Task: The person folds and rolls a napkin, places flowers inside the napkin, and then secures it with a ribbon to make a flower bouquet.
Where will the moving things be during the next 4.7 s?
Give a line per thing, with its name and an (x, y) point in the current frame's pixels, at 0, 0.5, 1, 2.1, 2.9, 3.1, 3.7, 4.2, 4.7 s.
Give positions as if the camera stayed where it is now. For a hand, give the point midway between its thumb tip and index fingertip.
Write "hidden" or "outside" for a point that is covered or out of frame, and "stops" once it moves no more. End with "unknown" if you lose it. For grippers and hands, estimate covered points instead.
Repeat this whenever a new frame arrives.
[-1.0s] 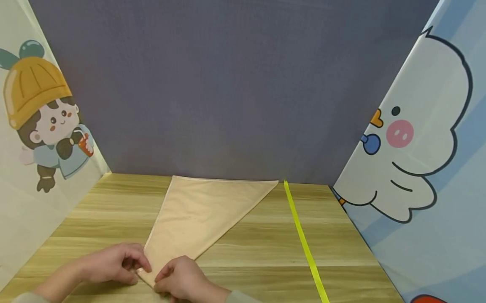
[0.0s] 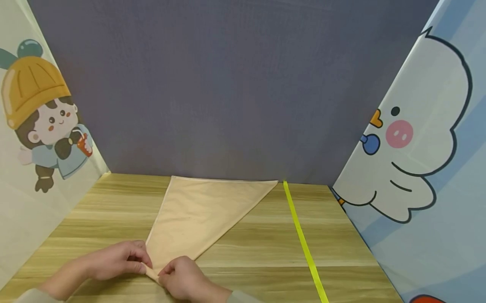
left hand: (146, 273) (150, 268) (148, 269) (150, 267) (153, 262) (153, 263) (154, 264) (157, 258) (157, 254)
right hand: (158, 285) (163, 281) (161, 283) (162, 283) (170, 276) (167, 277) (165, 279) (171, 273) (175, 273)

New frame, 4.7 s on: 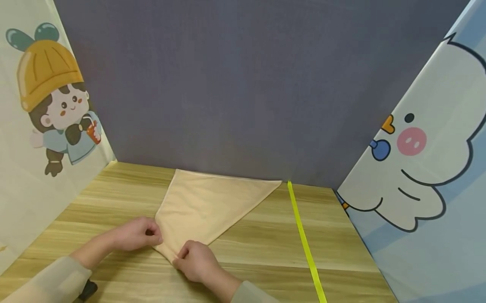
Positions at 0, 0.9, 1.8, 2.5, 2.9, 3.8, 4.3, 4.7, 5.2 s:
left hand: (159, 245) (159, 250) (167, 240) (169, 246) (175, 239) (174, 244) (175, 239) (177, 238) (174, 245)
right hand: (176, 265) (172, 268) (182, 257) (177, 263) (182, 257) (183, 261) (186, 256) (189, 255) (186, 262)

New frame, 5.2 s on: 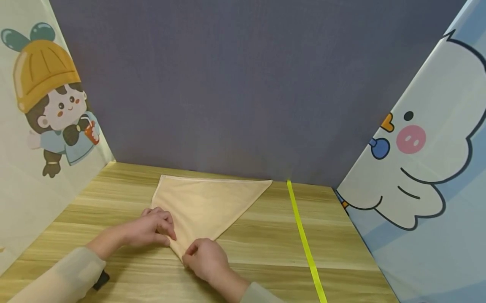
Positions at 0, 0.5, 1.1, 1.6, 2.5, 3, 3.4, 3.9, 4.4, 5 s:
left hand: (173, 245) (175, 241) (172, 237) (175, 252) (183, 253) (186, 249) (184, 249) (183, 250) (184, 244) (182, 250)
right hand: (185, 262) (185, 259) (190, 257) (199, 263) (199, 269) (198, 262) (199, 264) (201, 266) (204, 259) (206, 259)

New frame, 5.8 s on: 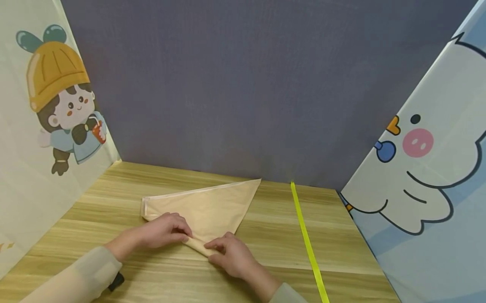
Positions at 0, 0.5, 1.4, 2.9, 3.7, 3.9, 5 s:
left hand: (190, 242) (194, 241) (196, 254) (198, 253) (200, 246) stops
right hand: (206, 257) (214, 251) (220, 255) (227, 251) (228, 251) (230, 250) (229, 254)

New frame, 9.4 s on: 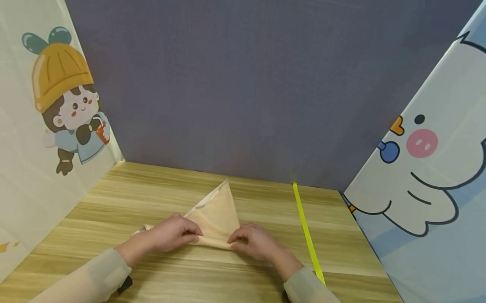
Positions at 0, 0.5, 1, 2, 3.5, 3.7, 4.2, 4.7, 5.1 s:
left hand: (201, 241) (199, 243) (197, 246) (199, 238) (196, 241) (195, 240) (195, 231) (196, 232) (197, 243)
right hand: (231, 248) (232, 242) (231, 250) (232, 244) (229, 241) (229, 239) (230, 235) (226, 234) (223, 241)

